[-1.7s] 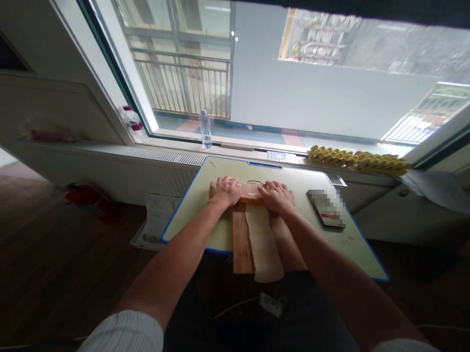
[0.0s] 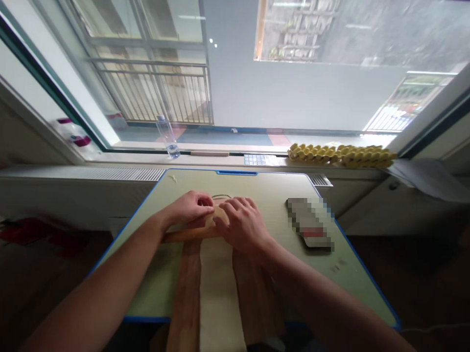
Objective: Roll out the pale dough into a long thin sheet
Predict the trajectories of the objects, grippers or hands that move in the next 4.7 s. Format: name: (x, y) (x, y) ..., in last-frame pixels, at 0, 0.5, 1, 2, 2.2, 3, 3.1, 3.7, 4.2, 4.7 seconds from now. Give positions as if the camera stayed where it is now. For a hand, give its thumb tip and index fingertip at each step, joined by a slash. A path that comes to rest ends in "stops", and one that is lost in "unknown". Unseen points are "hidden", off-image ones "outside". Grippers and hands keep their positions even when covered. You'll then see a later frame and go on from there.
wooden rolling pin: (209, 232) (206, 240) (209, 238) (224, 239) (223, 234) (222, 245) (225, 244) (223, 221) (222, 227) (223, 223)
left hand: (215, 211)/(213, 212) (209, 209)/(213, 210) (214, 208)/(212, 208) (213, 222)/(213, 211) (209, 221)/(209, 211) (208, 233)/(206, 217) (208, 235)/(206, 218) (215, 200)/(209, 191) (210, 205)/(204, 194) (208, 195)/(201, 188)
right hand: (214, 216)/(217, 209) (212, 243)/(218, 240) (221, 239)/(223, 236) (239, 238)/(237, 226) (237, 231)/(241, 215) (239, 245)/(248, 223) (238, 248)/(248, 225) (236, 207)/(242, 193) (236, 201)/(244, 189) (237, 199)/(248, 188)

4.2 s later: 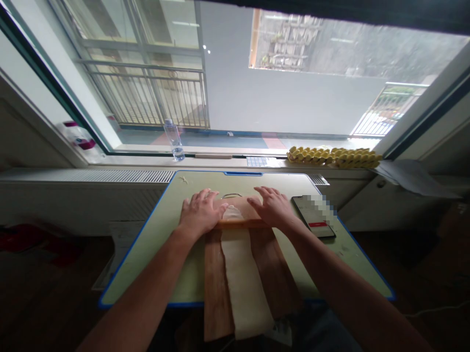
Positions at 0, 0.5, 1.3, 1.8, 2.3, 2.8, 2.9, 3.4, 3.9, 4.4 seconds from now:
wooden rolling pin: (236, 224) (235, 221) (238, 237) (234, 220) (232, 213) (232, 214) (231, 215) (235, 221) (236, 221) (239, 219)
left hand: (225, 203)/(217, 194) (222, 195)/(213, 189) (219, 227)/(216, 211) (220, 198)/(215, 190) (222, 186)/(217, 181) (223, 189)/(217, 182) (223, 190)/(218, 183) (221, 201)/(216, 192) (227, 208)/(226, 207) (229, 222)/(234, 217)
right hand: (249, 199)/(254, 189) (249, 198)/(257, 188) (258, 226)/(257, 208) (251, 201)/(255, 189) (248, 190)/(251, 184) (248, 191)/(253, 185) (249, 191)/(254, 186) (252, 200)/(258, 190) (252, 207)/(252, 199) (252, 201)/(255, 195)

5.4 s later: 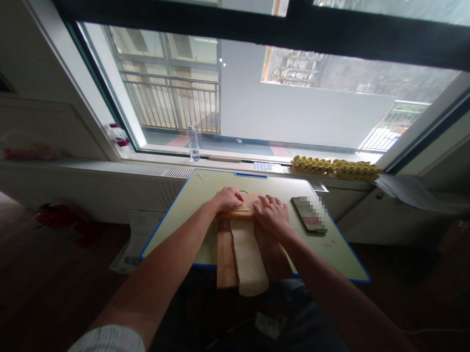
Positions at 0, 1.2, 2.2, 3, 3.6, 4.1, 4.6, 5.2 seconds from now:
wooden rolling pin: (245, 216) (240, 216) (243, 227) (238, 215) (245, 224) (246, 213) (247, 212) (243, 217)
right hand: (257, 205)/(260, 196) (252, 203)/(255, 194) (256, 216)/(259, 207) (244, 197)/(248, 190) (258, 215)/(254, 207) (257, 207)/(256, 196) (258, 208)/(257, 202) (254, 209)/(260, 200)

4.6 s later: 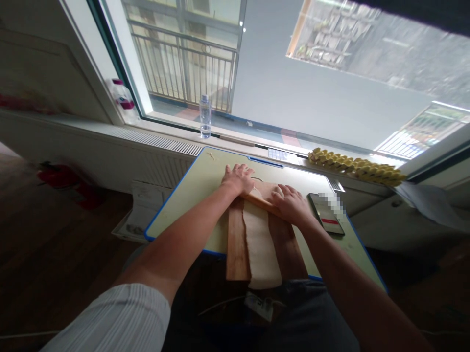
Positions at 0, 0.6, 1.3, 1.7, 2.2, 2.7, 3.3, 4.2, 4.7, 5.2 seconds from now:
wooden rolling pin: (259, 201) (256, 206) (265, 201) (264, 203) (258, 203) (251, 210) (248, 210) (250, 205) (250, 213) (252, 204)
left hand: (254, 179)/(253, 172) (252, 188)/(253, 179) (261, 173)/(258, 168) (259, 176)/(257, 171) (254, 182)/(252, 177) (244, 195)/(243, 186) (238, 197)/(235, 185) (239, 192)/(238, 183) (239, 208)/(235, 191) (243, 192)/(239, 182)
right hand: (273, 199)/(271, 192) (270, 200)/(276, 191) (277, 187)/(284, 184) (277, 191)/(279, 186) (270, 204)/(267, 196) (263, 210)/(267, 200) (261, 206)/(266, 195) (261, 192)/(266, 183) (265, 209)/(270, 199) (263, 197)/(262, 192)

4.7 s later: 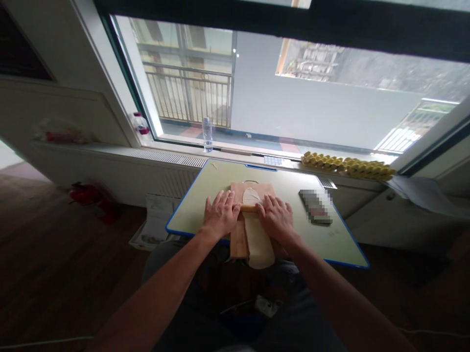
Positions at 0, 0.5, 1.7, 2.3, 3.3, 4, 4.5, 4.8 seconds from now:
wooden rolling pin: (248, 208) (249, 202) (249, 200) (249, 200) (250, 194) (248, 198) (250, 193) (250, 190)
left hand: (239, 204)/(235, 192) (241, 192)/(238, 185) (241, 191)/(239, 185) (241, 190)/(238, 184) (242, 181)/(240, 178) (241, 189)/(240, 186) (242, 179)/(241, 177) (242, 174)/(240, 174)
right hand: (259, 204)/(264, 196) (258, 195)/(258, 192) (257, 192)/(261, 188) (256, 193)/(260, 193) (255, 183)/(260, 181) (255, 192)/(260, 188) (254, 180)/(261, 179) (256, 174)/(262, 176)

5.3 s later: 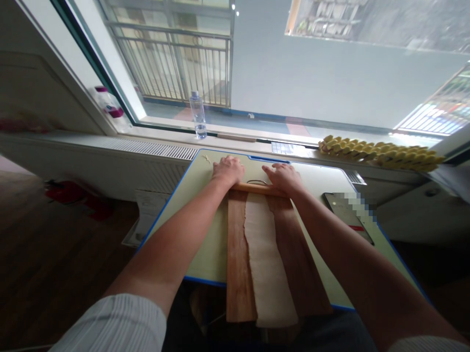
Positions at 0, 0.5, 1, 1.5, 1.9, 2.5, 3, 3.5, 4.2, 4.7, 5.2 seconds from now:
wooden rolling pin: (256, 189) (258, 187) (257, 189) (256, 192) (256, 196) (255, 205) (255, 207) (258, 198) (262, 204) (262, 215) hidden
left hand: (242, 165)/(239, 164) (242, 160)/(240, 160) (241, 161)/(240, 160) (240, 168)/(239, 169) (240, 177)/(239, 176) (240, 193)/(238, 191) (241, 199)/(243, 193) (253, 191)/(255, 192) (252, 188)/(253, 187) (255, 186)/(256, 186) (250, 195)/(257, 197)
right hand: (264, 166)/(271, 168) (267, 161)/(274, 161) (269, 162)/(276, 161) (266, 169)/(276, 169) (267, 177)/(273, 177) (271, 197)/(268, 190) (268, 202)/(265, 195) (264, 185)/(261, 184) (263, 193)/(265, 182) (264, 226)/(269, 205) unknown

